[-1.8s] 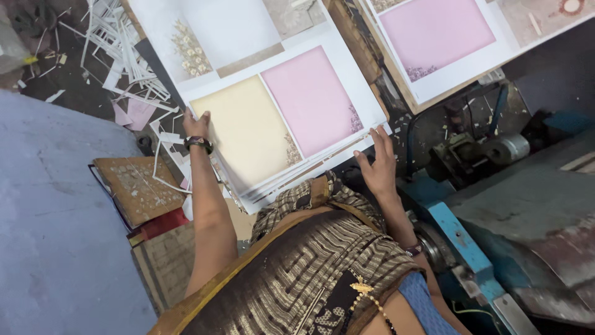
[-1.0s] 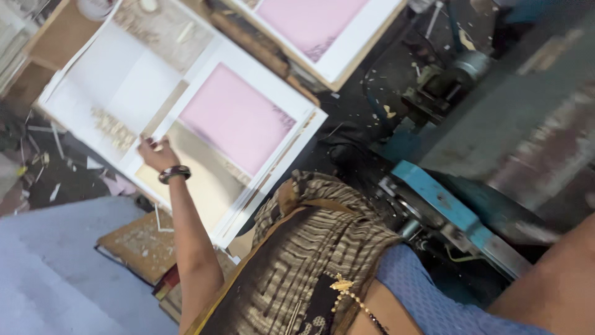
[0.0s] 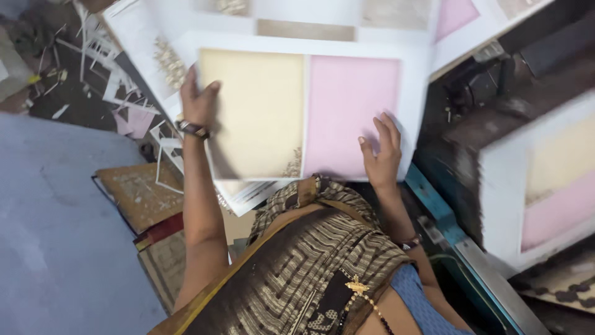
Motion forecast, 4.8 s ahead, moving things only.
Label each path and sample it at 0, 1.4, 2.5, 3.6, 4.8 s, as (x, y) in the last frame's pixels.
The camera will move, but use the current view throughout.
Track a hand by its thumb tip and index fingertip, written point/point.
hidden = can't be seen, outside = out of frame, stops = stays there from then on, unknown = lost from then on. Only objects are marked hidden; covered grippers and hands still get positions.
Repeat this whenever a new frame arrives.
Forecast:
pink and yellow printed sheet: (307, 45) (228, 71) hidden hidden hidden
pink and yellow printed sheet: (562, 177) (562, 177) (227, 55) (244, 63) hidden
pink and yellow printed sheet: hidden hidden hidden outside (232, 53)
left hand: (221, 82)/(210, 59) (291, 100)/(293, 84) (188, 118)/(170, 104) (339, 100)/(346, 84) (203, 143)/(197, 135)
right hand: (363, 140)/(375, 121) outside (347, 142)/(360, 117) outside (438, 243)/(375, 187)

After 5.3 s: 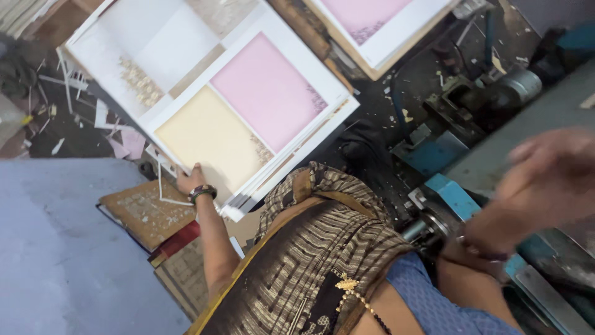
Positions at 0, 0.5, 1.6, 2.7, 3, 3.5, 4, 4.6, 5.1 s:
pink and yellow printed sheet: hidden outside (190, 69) (214, 75) (214, 75) (214, 75) hidden hidden hidden
pink and yellow printed sheet: hidden hidden hidden outside (559, 88) (288, 22) (200, 69) (190, 76) (190, 76)
pink and yellow printed sheet: hidden hidden hidden hidden hidden (585, 136) hidden hidden outside
left hand: (197, 160)/(183, 158) (268, 89)/(265, 73) (180, 146)/(166, 137) (319, 93)/(323, 74) (408, 90)/(409, 78) (200, 98)/(180, 76) (182, 134)/(162, 125) (183, 99)/(163, 86) (400, 100)/(402, 85)
right hand: (547, 168)/(578, 150) outside (323, 135)/(329, 107) outside (470, 127)/(510, 118) (331, 144)/(345, 111) (320, 151)/(325, 122) unknown

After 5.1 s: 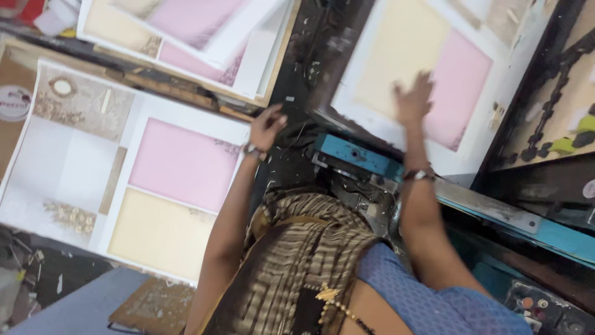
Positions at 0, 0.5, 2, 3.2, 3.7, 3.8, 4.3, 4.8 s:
pink and yellow printed sheet: (453, 28) (222, 84) (117, 176) hidden hidden hidden hidden hidden
pink and yellow printed sheet: hidden (425, 38) (425, 38) (107, 173) (117, 172) stops
pink and yellow printed sheet: hidden hidden hidden hidden hidden hidden (514, 4) (255, 62)
left hand: (289, 113)/(286, 98) (158, 163)/(140, 149) (252, 114)/(244, 98) (132, 234)/(118, 231) (125, 243)/(107, 253) (118, 226)/(92, 233) (287, 103)/(283, 86) (194, 120)/(177, 101)
right hand: (386, 79)/(420, 63) (272, 166)/(267, 140) (545, 39)/(566, 30) (245, 190)/(233, 161) (405, 64)/(403, 63) (496, 23)/(496, 15) (476, 30)/(507, 12) (279, 150)/(280, 117)

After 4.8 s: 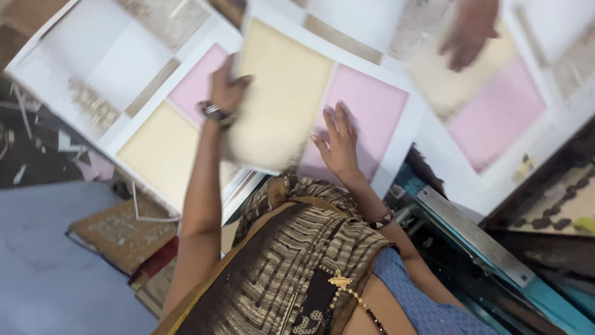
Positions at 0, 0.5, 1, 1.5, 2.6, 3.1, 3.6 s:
pink and yellow printed sheet: (340, 50) (158, 88) (159, 89) (166, 90) hidden hidden hidden
pink and yellow printed sheet: (522, 47) hidden hidden hidden (143, 83) (157, 86) (163, 88)
left hand: (252, 76)/(243, 52) (152, 163)/(133, 154) (152, 163)/(127, 163) (257, 85)/(251, 67) (142, 168)/(127, 159) (155, 159)/(119, 162) (269, 83)/(264, 64)
right hand: (313, 136)/(328, 107) (260, 144)/(258, 118) (342, 98)/(339, 94) unknown

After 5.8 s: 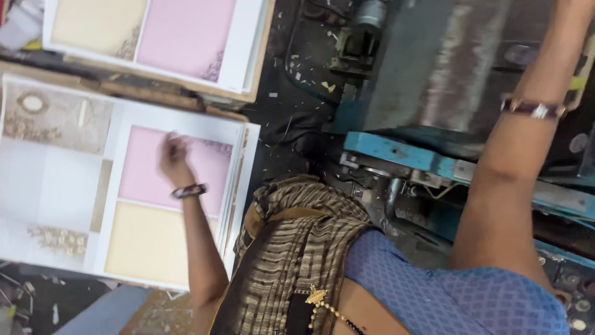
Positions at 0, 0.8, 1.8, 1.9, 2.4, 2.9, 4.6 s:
pink and yellow printed sheet: hidden (237, 65) (102, 193) (104, 194) (104, 194) (104, 194) hidden
pink and yellow printed sheet: hidden outside outside outside outside (291, 89) (102, 193)
left hand: (182, 142)/(171, 131) (175, 132)/(154, 119) (132, 252)/(103, 272) (129, 252)/(102, 273) (241, 118)/(237, 106) (235, 96)/(219, 78) (218, 128)/(209, 114)

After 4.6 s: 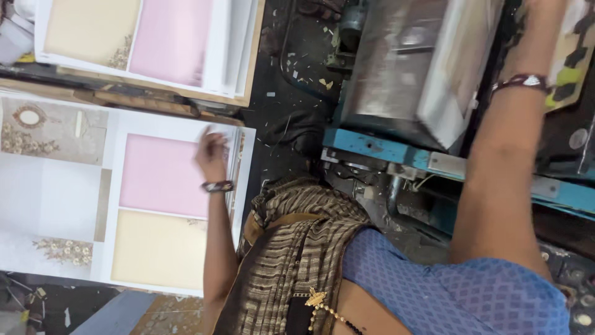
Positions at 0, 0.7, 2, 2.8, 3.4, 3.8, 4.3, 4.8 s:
pink and yellow printed sheet: (465, 61) (236, 74) (107, 205) (107, 205) hidden hidden hidden hidden
pink and yellow printed sheet: hidden outside hidden (234, 62) (108, 212) (114, 203) (119, 190) (126, 189)
left hand: (218, 137)/(208, 124) (172, 147)/(154, 131) (133, 253)/(109, 280) (180, 131)/(151, 113) (142, 267)/(121, 271) (140, 261)/(108, 283) (159, 244)/(136, 270) (155, 248)/(138, 270)

